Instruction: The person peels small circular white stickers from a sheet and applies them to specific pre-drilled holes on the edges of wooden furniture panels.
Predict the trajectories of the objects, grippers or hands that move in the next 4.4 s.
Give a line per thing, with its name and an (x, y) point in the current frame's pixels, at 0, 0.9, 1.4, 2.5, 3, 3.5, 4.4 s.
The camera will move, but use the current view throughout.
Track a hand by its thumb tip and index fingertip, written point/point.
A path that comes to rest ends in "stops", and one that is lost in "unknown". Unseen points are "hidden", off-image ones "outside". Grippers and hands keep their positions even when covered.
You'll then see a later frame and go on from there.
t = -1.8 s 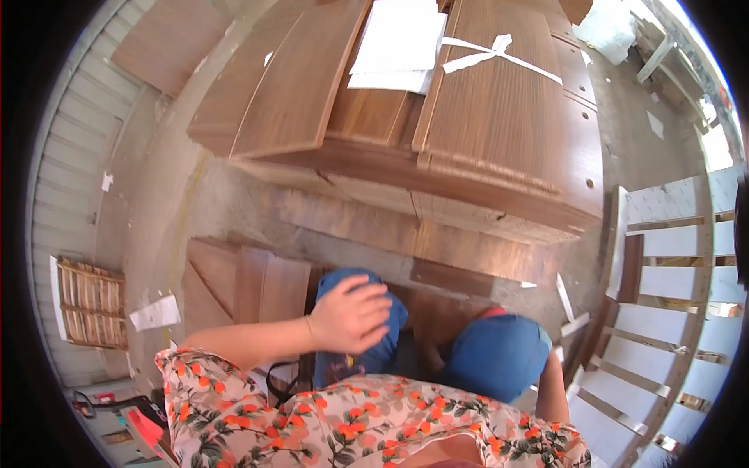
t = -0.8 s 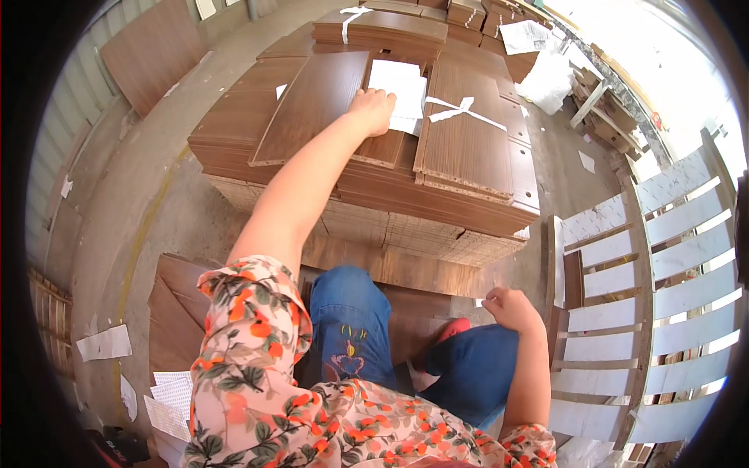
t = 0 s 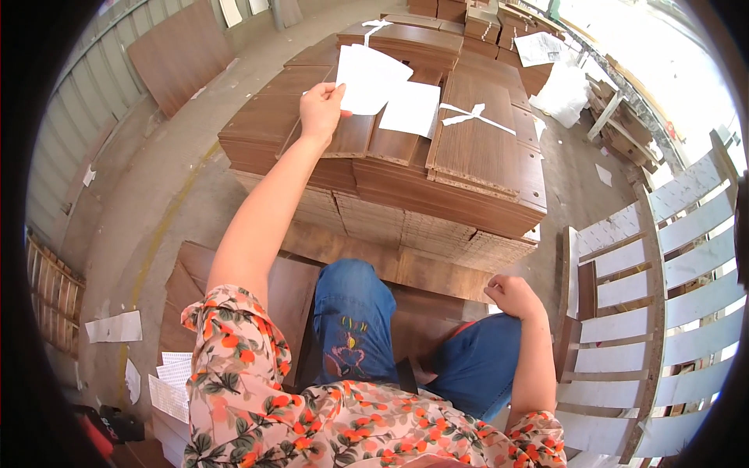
white sticker sheet: (370, 80) (439, 202) (492, 219) (509, 237) (491, 253) (478, 294) (503, 266)
long white sticker sheet: (367, 84) (374, 205) (352, 101) (400, 121) stops
left hand: (344, 85)/(345, 88) (378, 234)/(378, 217) (333, 102)/(329, 99) (433, 180)/(433, 144) (468, 293)/(477, 282) (452, 290)/(462, 281) (486, 241)/(481, 222)
right hand: (489, 290)/(493, 288) (489, 223)/(486, 216) (524, 231)/(524, 226) (544, 235)/(540, 231) (535, 244)/(534, 234) (499, 291)/(503, 271) (515, 259)/(516, 253)

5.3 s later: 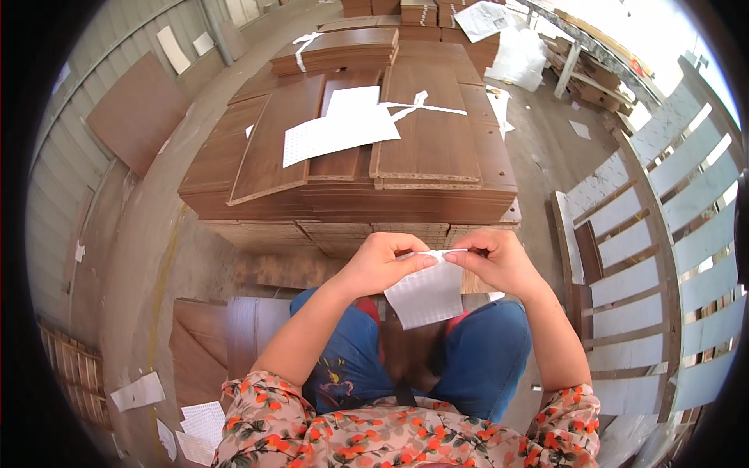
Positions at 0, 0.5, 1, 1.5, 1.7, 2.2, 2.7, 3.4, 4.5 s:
white sticker sheet: (425, 288) (396, 276) (392, 294) (397, 293) (395, 293) (393, 278) (349, 231) (350, 233) (415, 265)
small strip of round white stickers: hidden hidden hidden hidden hidden (469, 184) (439, 205) hidden hidden
left hand: (427, 260)/(426, 257) (404, 243)/(408, 241) (405, 254)/(406, 250) (407, 254)/(412, 253) (406, 251)/(412, 252) (405, 222)/(402, 223) (405, 217)/(399, 219) (404, 218)/(400, 219) (401, 257)/(399, 255)
right hand: (453, 258)/(457, 254) (433, 233)/(435, 214) (430, 252)/(421, 244) (432, 253)/(426, 249) (430, 259)/(425, 253) (478, 184)/(473, 179) (441, 182)/(441, 182) (442, 188)/(450, 184) (493, 248)/(501, 244)

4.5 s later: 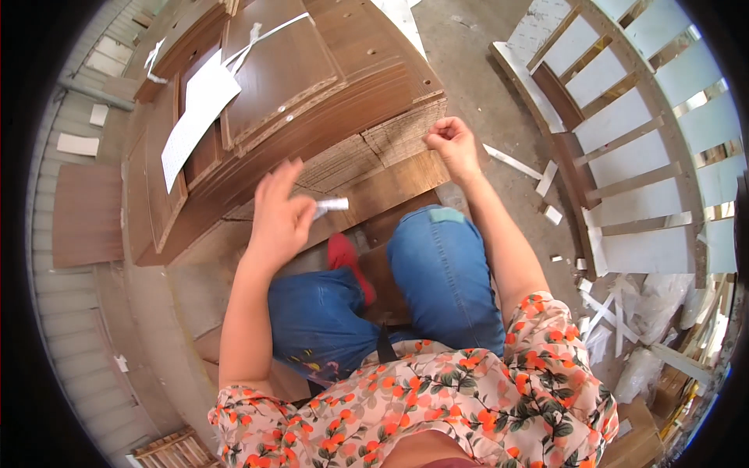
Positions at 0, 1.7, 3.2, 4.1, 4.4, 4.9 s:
white sticker sheet: (330, 207) (380, 198) (377, 203) (386, 170) (388, 153) (362, 170)
left hand: (309, 209)/(307, 206) (377, 185)/(375, 177) (350, 188)/(348, 190) (364, 199)/(368, 175) (344, 187)/(350, 172) (309, 158)/(316, 156)
right hand: (426, 137)/(434, 127) (390, 178)/(382, 173) (414, 123)/(415, 120) (432, 169)/(419, 163) (450, 153)/(439, 143) (433, 159)/(435, 147)

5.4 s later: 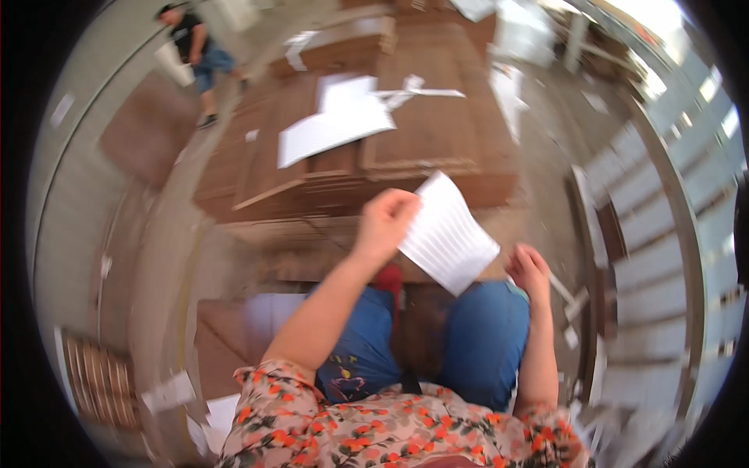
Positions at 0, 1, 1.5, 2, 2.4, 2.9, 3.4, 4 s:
white sticker sheet: (447, 234) (75, 340) (232, 345) (255, 305) (171, 270) (223, 237) stops
left hand: (416, 203)/(417, 204) (86, 371)/(86, 374) (216, 357)/(213, 354) (232, 317)/(228, 312) (194, 252)/(190, 255) (324, 312)/(326, 303) (351, 352)/(329, 350) (361, 402)/(349, 402)
right hand: (520, 250)/(514, 248) (512, 277)/(499, 285) (512, 278)/(501, 284) (524, 286)/(514, 290) (526, 290)/(516, 294) (525, 289)/(516, 291) (523, 282)/(514, 282) unknown

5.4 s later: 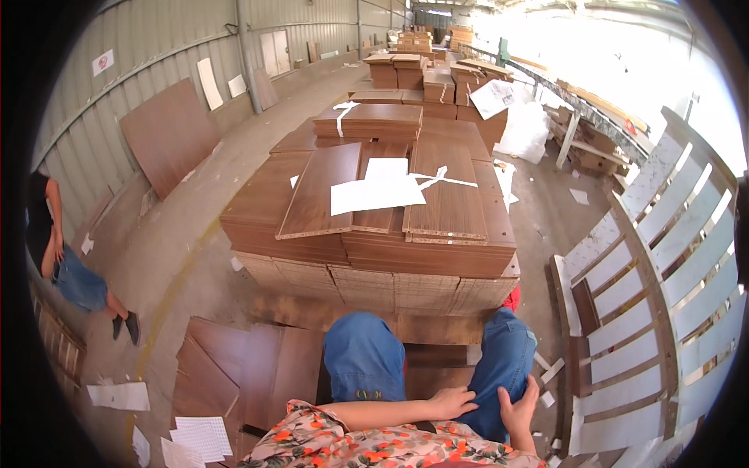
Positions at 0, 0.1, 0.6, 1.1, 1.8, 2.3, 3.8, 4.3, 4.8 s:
left hand: (477, 409)/(468, 400) (478, 410)/(467, 405) (465, 430)/(460, 425) (445, 386)/(438, 382) (356, 329)/(350, 321) (364, 327)/(358, 318) (371, 324)/(364, 317) unknown
right hand: (507, 390)/(529, 378) (506, 404)/(521, 403) (496, 450)/(496, 450) (449, 372)/(452, 370) (433, 385)/(435, 384) (442, 387)/(443, 387) (449, 396)/(451, 385) stops

